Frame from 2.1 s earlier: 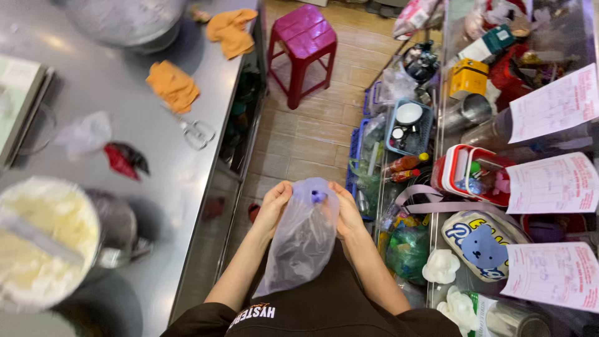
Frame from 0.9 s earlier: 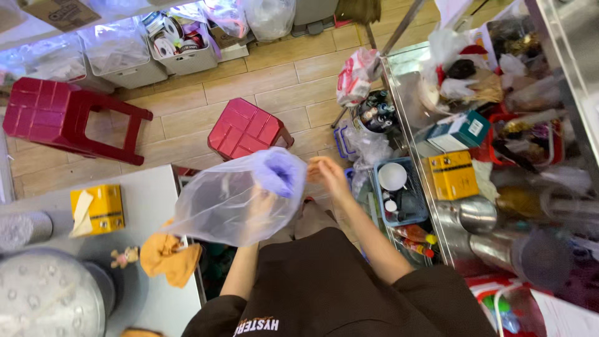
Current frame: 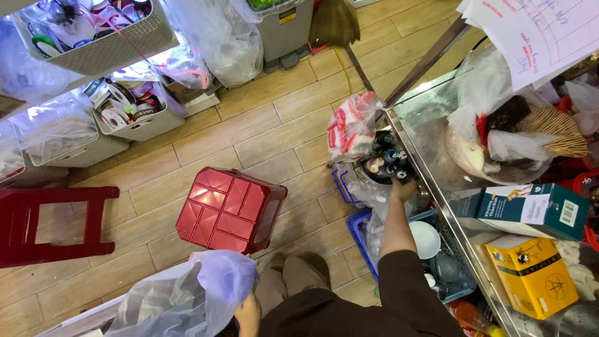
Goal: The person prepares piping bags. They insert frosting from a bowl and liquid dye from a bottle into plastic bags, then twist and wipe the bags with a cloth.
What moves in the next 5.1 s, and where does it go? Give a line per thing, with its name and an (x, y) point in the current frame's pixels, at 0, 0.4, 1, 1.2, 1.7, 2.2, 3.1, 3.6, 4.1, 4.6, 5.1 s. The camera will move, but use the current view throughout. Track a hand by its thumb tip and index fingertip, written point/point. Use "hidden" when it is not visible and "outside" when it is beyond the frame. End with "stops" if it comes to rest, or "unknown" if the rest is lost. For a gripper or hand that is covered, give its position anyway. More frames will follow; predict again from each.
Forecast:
piping bag with purple frosting: (217, 306) (214, 292) (210, 292) (202, 301) (214, 333) (211, 332) (211, 326) outside outside outside (237, 317)
small purple dye bottle: (402, 177) (420, 208) (333, 230) (323, 244) outside outside outside (289, 252) (362, 235) hidden hidden
right hand: (391, 163)/(417, 162) (438, 178)/(460, 176) (333, 230)/(342, 208) (318, 261)/(321, 226) outside outside outside (286, 254)/(295, 238) (351, 198)/(372, 196) (335, 198)/(358, 193) (287, 277)/(294, 249)

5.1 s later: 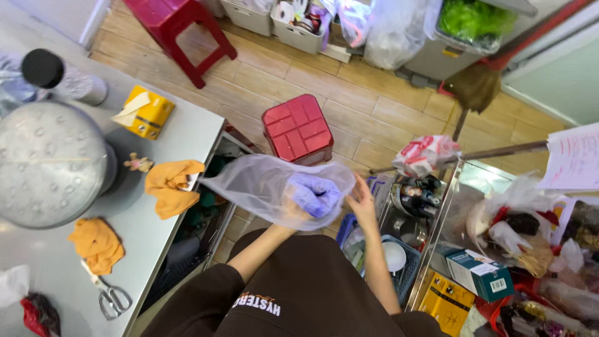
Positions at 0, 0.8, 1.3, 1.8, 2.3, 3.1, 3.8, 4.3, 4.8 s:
piping bag with purple frosting: (290, 192) (188, 207) outside outside outside outside outside outside outside
left hand: (329, 198)/(328, 183) (135, 243)/(150, 214) outside outside outside outside outside outside outside
right hand: (341, 185)/(357, 167) (233, 250)/(229, 235) outside outside outside outside outside outside outside

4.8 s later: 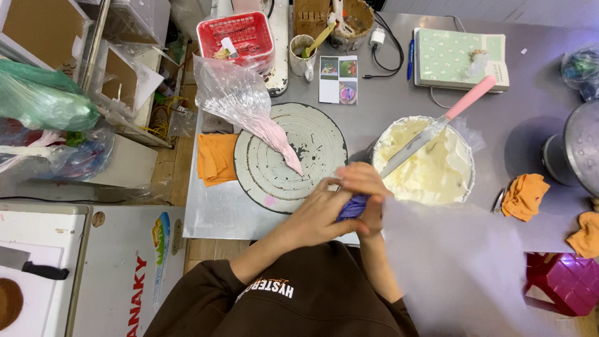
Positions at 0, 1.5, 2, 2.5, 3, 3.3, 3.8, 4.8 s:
piping bag with purple frosting: (384, 211) (424, 201) (431, 223) (431, 229) (413, 242) (433, 220) (400, 203) (430, 205)
left hand: (366, 236)/(360, 200) (363, 224)/(372, 179) (365, 208)/(369, 206) (378, 226)/(374, 210) (386, 248)/(397, 221) (377, 227)/(392, 218) (386, 186)/(392, 184) (394, 244)/(404, 223)
right hand: (381, 202)/(345, 183) (467, 199)/(431, 201) (444, 210)/(405, 221) (462, 230)/(419, 226) (430, 247)/(438, 210) (464, 209)/(461, 164) (410, 206)/(431, 173) (459, 188)/(453, 148)

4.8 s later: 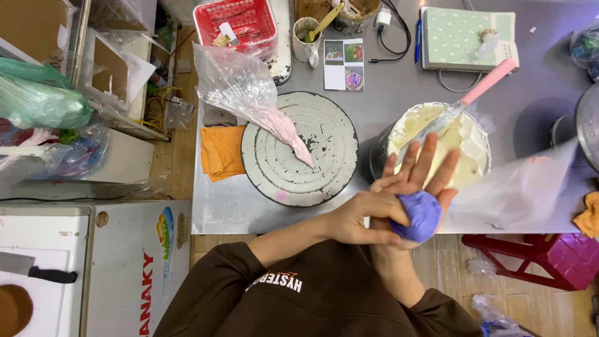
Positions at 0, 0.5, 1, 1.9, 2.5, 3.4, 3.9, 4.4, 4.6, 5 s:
piping bag with purple frosting: (440, 208) (419, 206) (430, 190) (320, 166) (295, 163) (451, 153) (458, 207) (466, 198) (481, 209) (525, 232)
left hand: (402, 248)/(412, 226) (396, 222)/(379, 207) (355, 214)/(345, 207) (343, 136)/(348, 128) (309, 106)/(315, 105) (341, 172)/(340, 160) (386, 201)/(385, 171) (376, 240)/(389, 184) (379, 222)/(384, 203) (359, 207)/(360, 192)
right hand: (472, 191)/(466, 147) (427, 200)/(409, 141) (459, 181)/(408, 161) (306, 182)/(303, 191) (281, 200)/(273, 229) (475, 153)/(429, 167) (466, 209)/(418, 200) (480, 195)/(462, 151) (528, 206)/(480, 220) (572, 239)/(529, 236)

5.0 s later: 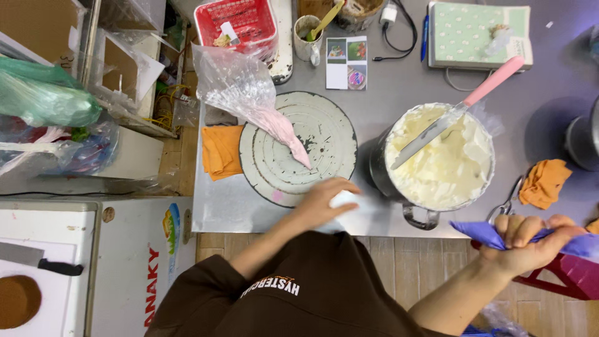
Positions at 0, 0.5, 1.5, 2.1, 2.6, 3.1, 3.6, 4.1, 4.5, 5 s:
piping bag with purple frosting: (533, 239) (491, 172) (440, 174) (440, 174) (440, 174) hidden hidden hidden hidden hidden
piping bag with pink frosting: (248, 98) (249, 97) outside outside outside outside outside outside outside outside
left hand: (357, 208)/(359, 193) (278, 116)/(259, 99) (458, 310)/(483, 275) outside outside outside outside outside outside outside
right hand: (585, 248)/(537, 243) (460, 180)/(450, 176) (509, 321)/(521, 319) outside outside outside outside outside outside outside

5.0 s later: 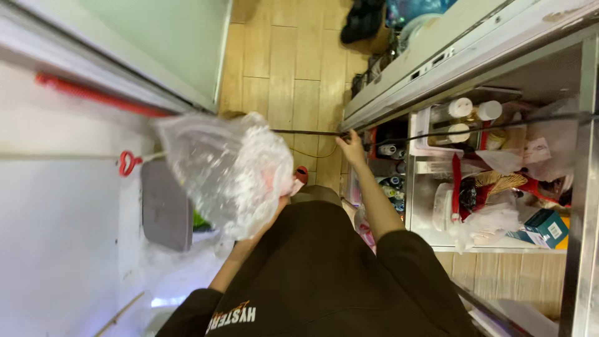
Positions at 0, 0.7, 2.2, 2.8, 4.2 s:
piping bag with pink frosting: (236, 175) (249, 188) (312, 232) (338, 225) (305, 212)
large black squeeze bottle: hidden (383, 167) outside outside (350, 294)
left hand: (288, 191)/(279, 176) (287, 214)/(282, 199) (302, 246)/(304, 228) (312, 236)/(306, 222) (316, 237)/(310, 220)
right hand: (331, 129)/(348, 116) (375, 156)/(405, 174) (327, 335)/(335, 293) (340, 304)/(352, 285) (342, 321)/(356, 259)

